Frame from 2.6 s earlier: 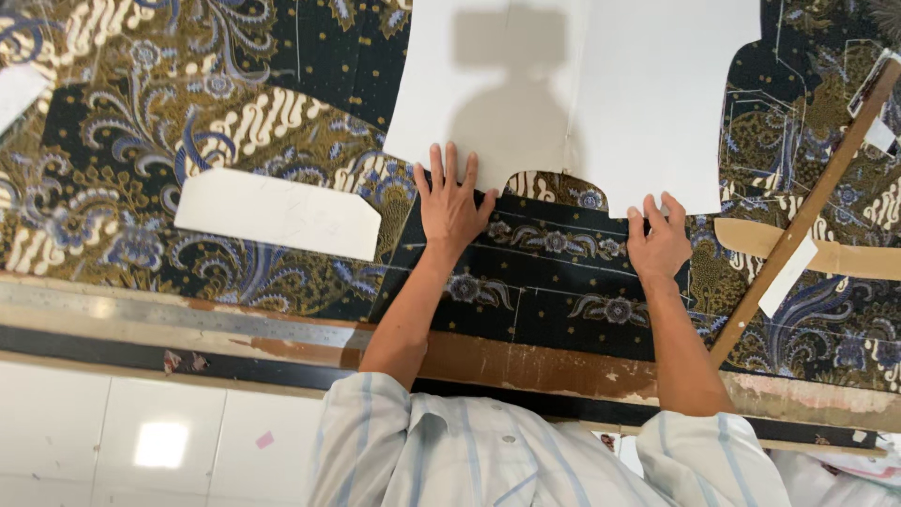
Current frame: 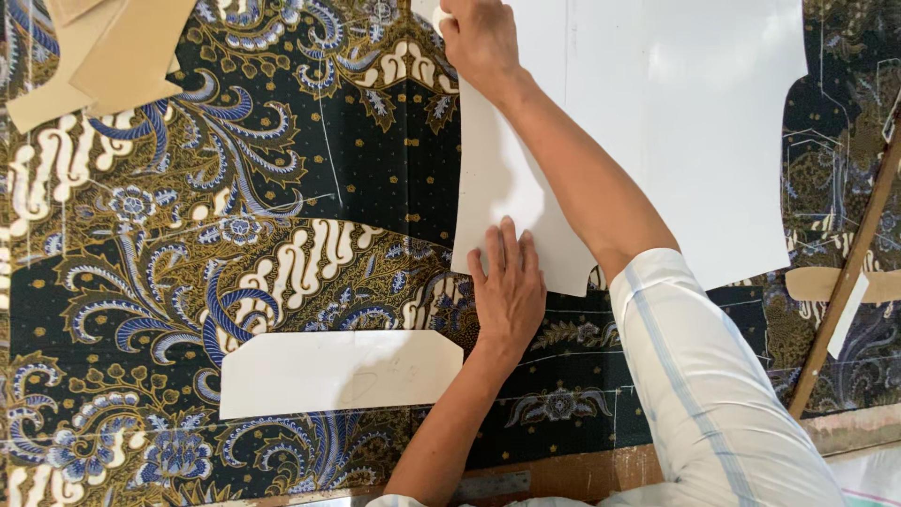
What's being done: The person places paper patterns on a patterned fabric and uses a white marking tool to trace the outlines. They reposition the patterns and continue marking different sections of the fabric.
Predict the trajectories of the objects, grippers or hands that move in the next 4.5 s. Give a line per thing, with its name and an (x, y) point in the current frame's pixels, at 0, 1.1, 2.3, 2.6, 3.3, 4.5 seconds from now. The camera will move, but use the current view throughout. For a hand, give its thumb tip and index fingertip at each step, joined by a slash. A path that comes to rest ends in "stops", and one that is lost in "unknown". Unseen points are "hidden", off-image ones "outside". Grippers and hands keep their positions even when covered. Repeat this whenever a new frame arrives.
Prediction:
white tailor's chalk: (441, 20) (462, 79) (453, 282) (538, 345) (600, 406) (453, 269)
left hand: (535, 272)/(522, 234) (525, 267)/(519, 235) (531, 283)/(523, 245) (526, 280)/(520, 234) (510, 266)/(517, 238) (440, 239)/(463, 227)
right hand: (450, 16)/(451, 19) (475, 63)/(483, 78) (459, 279)/(467, 279) (545, 344)/(539, 329) (603, 408)/(599, 395) (459, 269)/(456, 261)

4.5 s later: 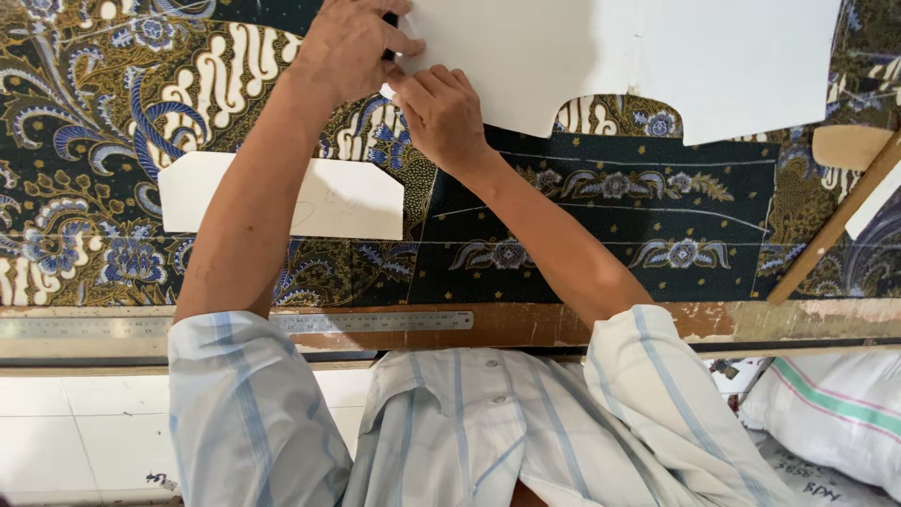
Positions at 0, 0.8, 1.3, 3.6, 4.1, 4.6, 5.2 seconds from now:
white tailor's chalk: (389, 92) (542, 131) (662, 90) (695, 121) (718, 110) (647, 88) (601, 69)
left hand: (387, 64)/(411, 48) (422, 90)/(409, 44) (582, 73)/(607, 62) unknown
right hand: (396, 92)/(392, 81) (550, 132)/(547, 125) (671, 93)/(670, 79) (698, 126)/(703, 107) (727, 120)/(728, 102) (664, 89)/(655, 88) (613, 89)/(604, 88)

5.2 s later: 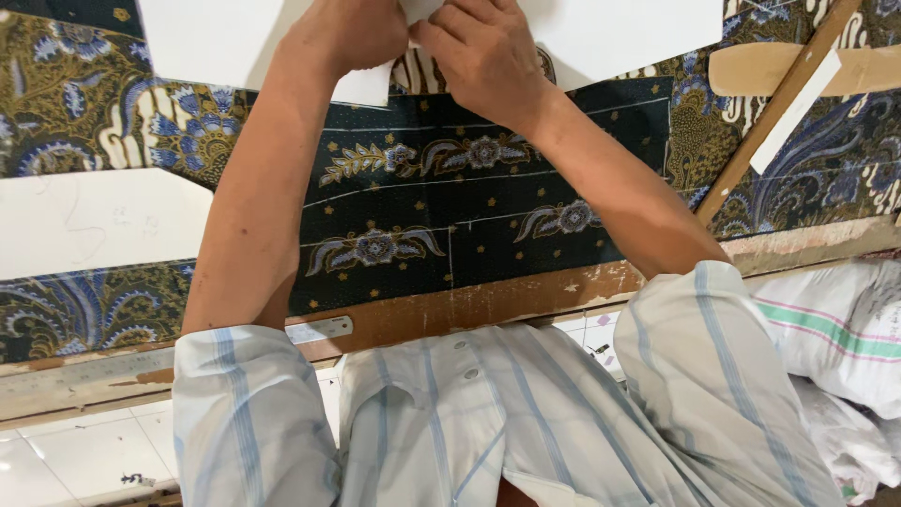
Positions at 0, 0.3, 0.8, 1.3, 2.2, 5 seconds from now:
white tailor's chalk: (418, 10) (455, 41) (439, 47) (397, 59) (601, 74) hidden
left hand: (385, 15)/(390, 25) (382, 27)/(392, 30) (369, 56)/(402, 31) (375, 80)/(404, 30) (542, 50)/(567, 0) outside
right hand: (442, 35)/(428, 36) (459, 39)/(468, 24) (442, 43)/(456, 40) (401, 62)/(406, 55) (607, 82)/(605, 68) unknown

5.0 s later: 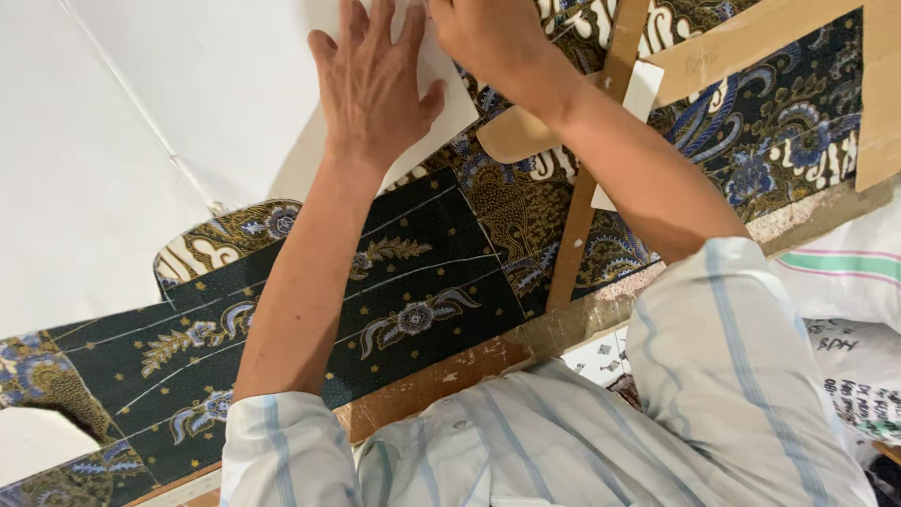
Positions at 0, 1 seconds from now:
left hand: (430, 85)/outside (577, 206)/(557, 184)

